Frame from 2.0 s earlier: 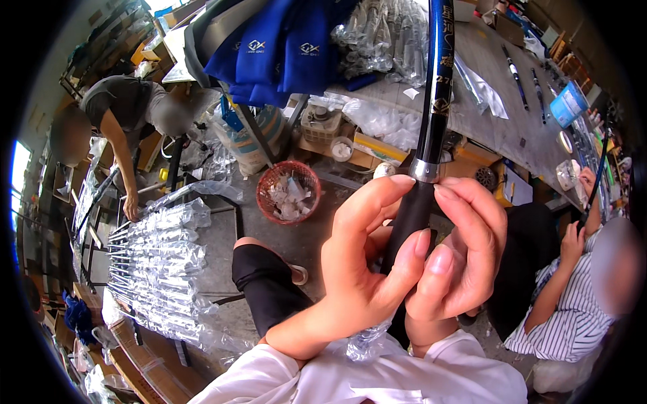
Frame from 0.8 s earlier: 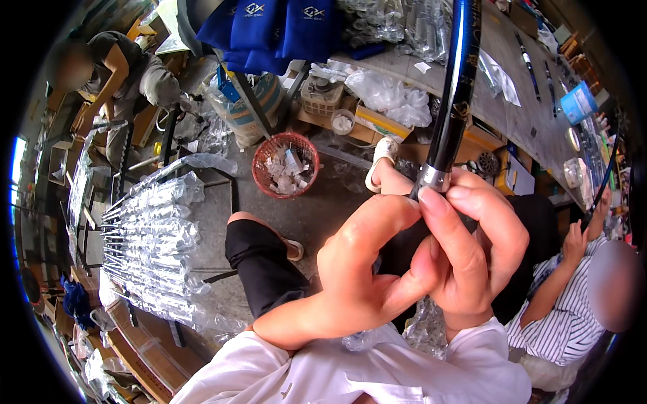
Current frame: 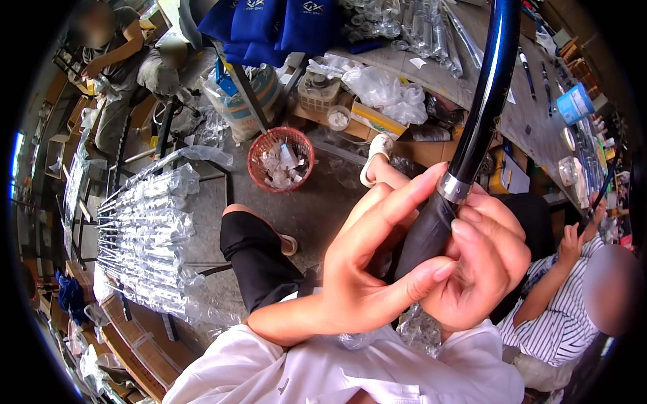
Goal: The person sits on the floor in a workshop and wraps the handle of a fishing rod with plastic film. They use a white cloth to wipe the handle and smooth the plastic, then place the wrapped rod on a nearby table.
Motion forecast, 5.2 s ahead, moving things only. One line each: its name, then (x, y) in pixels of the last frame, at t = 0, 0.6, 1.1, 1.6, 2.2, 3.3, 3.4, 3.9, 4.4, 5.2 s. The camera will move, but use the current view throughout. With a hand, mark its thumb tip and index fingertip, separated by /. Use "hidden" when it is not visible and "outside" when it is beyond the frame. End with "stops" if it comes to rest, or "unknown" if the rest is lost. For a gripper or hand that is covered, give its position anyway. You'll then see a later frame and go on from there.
black and blue fishing rod with clear plastic sleeve: (456, 185) (434, 166) (417, 142) (426, 159) (427, 169) (455, 170) (460, 170) (434, 174) (452, 189) (503, 96)
left hand: (447, 266)/(425, 165) (436, 250)/(418, 162) (434, 216)/(391, 156) (432, 227)/(386, 172) (422, 226)/(399, 188) (443, 263)/(406, 181) (445, 261)/(417, 172) (425, 259)/(393, 203) (432, 265)/(408, 199) (411, 200)/(404, 92)
right hand: (435, 234)/(463, 219) (422, 240)/(454, 185) (414, 196)/(440, 166) (416, 214)/(447, 177) (406, 218)/(442, 200) (437, 262)/(447, 211) (445, 270)/(451, 201) (423, 270)/(420, 234) (432, 279)/(448, 216) (433, 300)/(400, 246)

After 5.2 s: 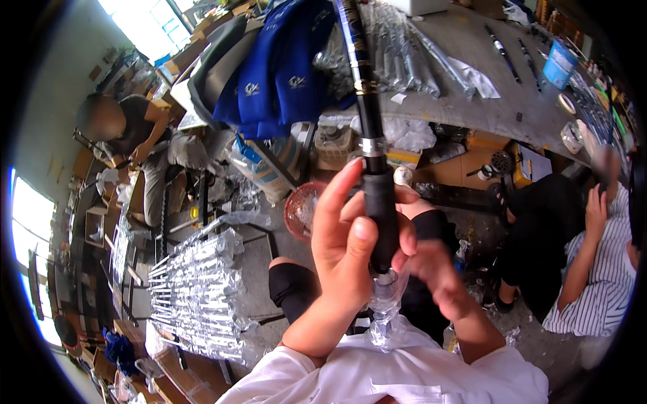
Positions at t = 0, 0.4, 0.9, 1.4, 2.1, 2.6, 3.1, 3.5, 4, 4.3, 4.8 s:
black and blue fishing rod with clear plastic sleeve: (373, 149) (473, 109) (502, 66) (506, 80) stops
black and blue fishing rod with clear plastic sleeve: hidden (425, 58) (425, 58) (425, 58) (416, 47) (408, 16) (302, 60) (339, 67) (313, 47) (232, 98) (319, 75)
left hand: (366, 221)/(355, 152) (418, 169)/(401, 128) (294, 249)/(292, 240) (295, 248)/(294, 245) (292, 261)/(294, 260) (301, 241)/(300, 236) (326, 42)/(290, 33) (325, 166)/(271, 105) (372, 212)/(338, 177) (203, 106)/(186, 71) (335, 225)/(256, 153)
right hand: (438, 298)/(406, 260) (452, 244)/(465, 223) (508, 101)/(519, 95) (449, 77)/(460, 68) (410, 75)/(422, 63) (421, 76)/(430, 67) (362, 239)/(372, 219) (363, 247)/(377, 224) (355, 258)/(365, 231) (352, 278)/(362, 251) (358, 292)/(363, 268)

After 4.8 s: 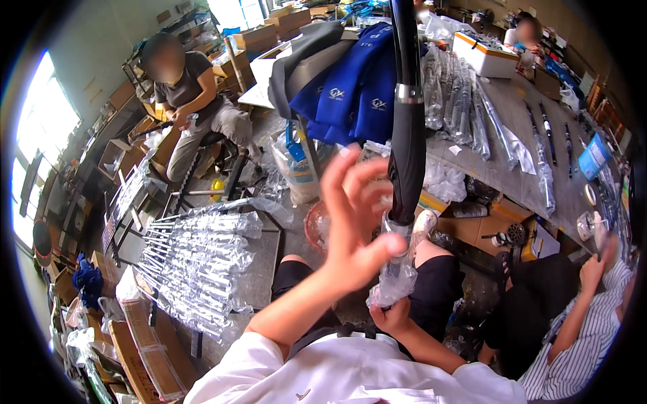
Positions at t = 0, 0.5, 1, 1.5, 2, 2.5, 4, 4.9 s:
black and blue fishing rod with clear plastic sleeve: (408, 111) (414, 205) (432, 207) (417, 218) (413, 215) (416, 228) (429, 228) (403, 215)
left hand: (410, 233)/(358, 156) (408, 275)/(379, 197) (419, 278)/(394, 207) (400, 278)/(378, 213) (385, 272)/(371, 208) (395, 285)/(373, 228) (416, 283)/(408, 213) (411, 263)/(379, 219)
right hand: (366, 308)/(377, 288) (450, 297)/(435, 251) (435, 268)/(440, 218) (407, 280)/(420, 231) (403, 277)/(419, 227) (402, 285)/(417, 235) (409, 269)/(418, 241) (393, 259)/(409, 227)

